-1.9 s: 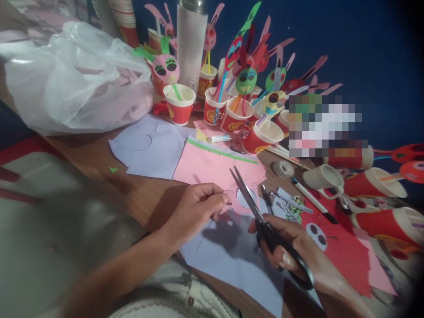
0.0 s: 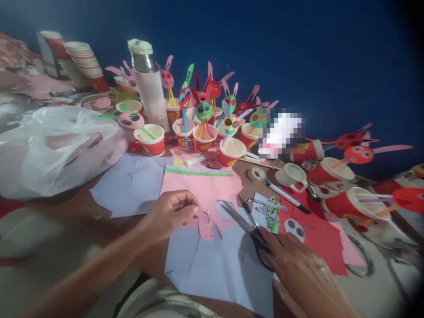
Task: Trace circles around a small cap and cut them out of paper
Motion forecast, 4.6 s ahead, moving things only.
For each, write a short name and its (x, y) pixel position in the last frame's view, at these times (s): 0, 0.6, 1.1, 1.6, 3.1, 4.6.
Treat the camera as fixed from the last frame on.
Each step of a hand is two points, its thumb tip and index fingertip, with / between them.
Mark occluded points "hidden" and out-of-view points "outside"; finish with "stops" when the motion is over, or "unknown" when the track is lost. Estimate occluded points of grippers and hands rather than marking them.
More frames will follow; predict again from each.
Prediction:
black-handled scissors: (254, 234) (261, 235) (258, 222) (252, 228) (229, 212) (256, 205)
small pink paper circle: (198, 209) (195, 193) hidden hidden hidden hidden
pink paper scrap with traced circle: (206, 227) (206, 227) (206, 227) (206, 227) (198, 221) (231, 205)
left hand: (200, 209)/(197, 213) (195, 194)/(197, 197) (196, 223)/(191, 216) (200, 223)/(197, 225) (191, 216)/(192, 223) (233, 198)/(230, 206)
right hand: (273, 250)/(261, 230) (275, 248)/(269, 233) (266, 234)/(258, 220) (261, 241)/(251, 227) (232, 223)/(228, 208) (253, 215)/(247, 203)

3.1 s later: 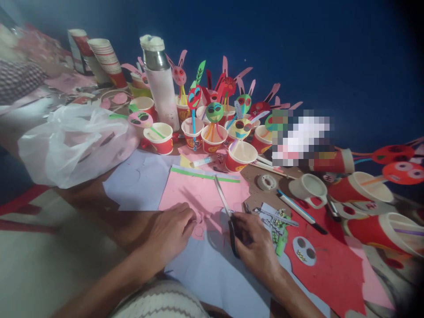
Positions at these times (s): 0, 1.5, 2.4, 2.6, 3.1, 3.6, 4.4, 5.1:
black-handled scissors: (231, 221) (260, 221) (249, 245) stops
pink paper scrap with traced circle: (198, 226) (233, 218) (235, 213) (235, 215) (235, 217) (234, 217) stops
left hand: (192, 220)/(192, 227) (235, 211)/(232, 218) (233, 210)/(228, 216) (234, 210)/(227, 218) (235, 214)/(230, 221) (232, 215)/(231, 221) (232, 217)/(231, 222) (232, 218)/(227, 222)
right hand: (233, 233)/(231, 217) (255, 233)/(251, 216) (253, 274)/(237, 244) (252, 273)/(235, 249) (252, 273)/(235, 250) (251, 272)/(237, 252) (251, 273)/(238, 256) (252, 272)/(238, 257)

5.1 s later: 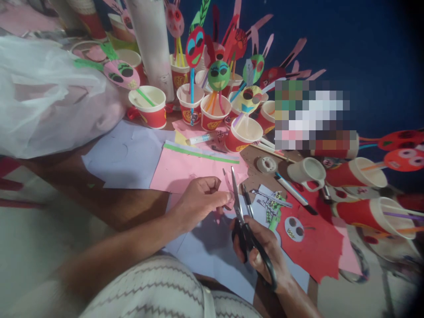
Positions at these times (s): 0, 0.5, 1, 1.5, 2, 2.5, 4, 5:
pink paper scrap with traced circle: (230, 198) (229, 199) (228, 199) (227, 198) (235, 203) (229, 202) (221, 204) (222, 200)
left hand: (231, 198)/(225, 202) (230, 198)/(224, 201) (231, 200)/(226, 204) (229, 200)/(227, 204) (237, 201)/(230, 207) (230, 201)/(226, 208) (220, 208)/(218, 212) (224, 201)/(216, 208)
right hand: (250, 252)/(234, 235) (250, 253)/(234, 234) (250, 253)/(233, 235) (250, 256)/(235, 234) (255, 250)/(237, 232) (253, 254)/(234, 234) (246, 261)/(231, 238) (249, 260)/(230, 240)

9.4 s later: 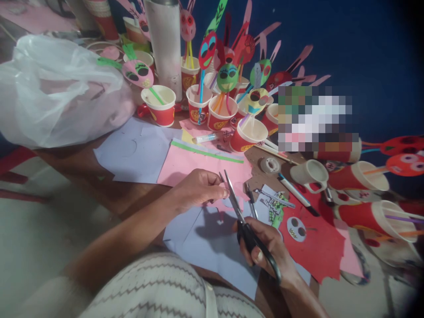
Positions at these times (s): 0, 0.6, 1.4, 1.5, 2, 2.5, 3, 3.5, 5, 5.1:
left hand: (229, 194)/(219, 196) (232, 190)/(220, 198) (230, 194)/(219, 195) (229, 194)/(218, 196) (228, 194)/(219, 197) (233, 190)/(222, 198) (231, 189)/(226, 194) (228, 192)/(224, 198) (234, 188)/(227, 195) (234, 186)/(227, 195)

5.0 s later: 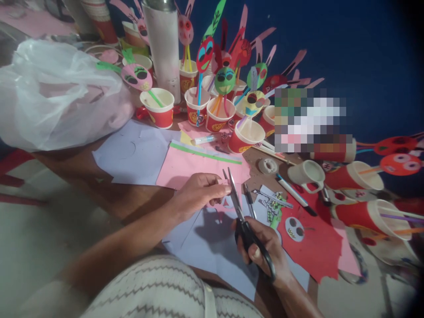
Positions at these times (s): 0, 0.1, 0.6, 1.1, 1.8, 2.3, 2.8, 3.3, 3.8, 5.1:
left hand: (232, 189)/(226, 196) (232, 187)/(226, 195) (228, 188)/(222, 197) (227, 190)/(219, 197) stops

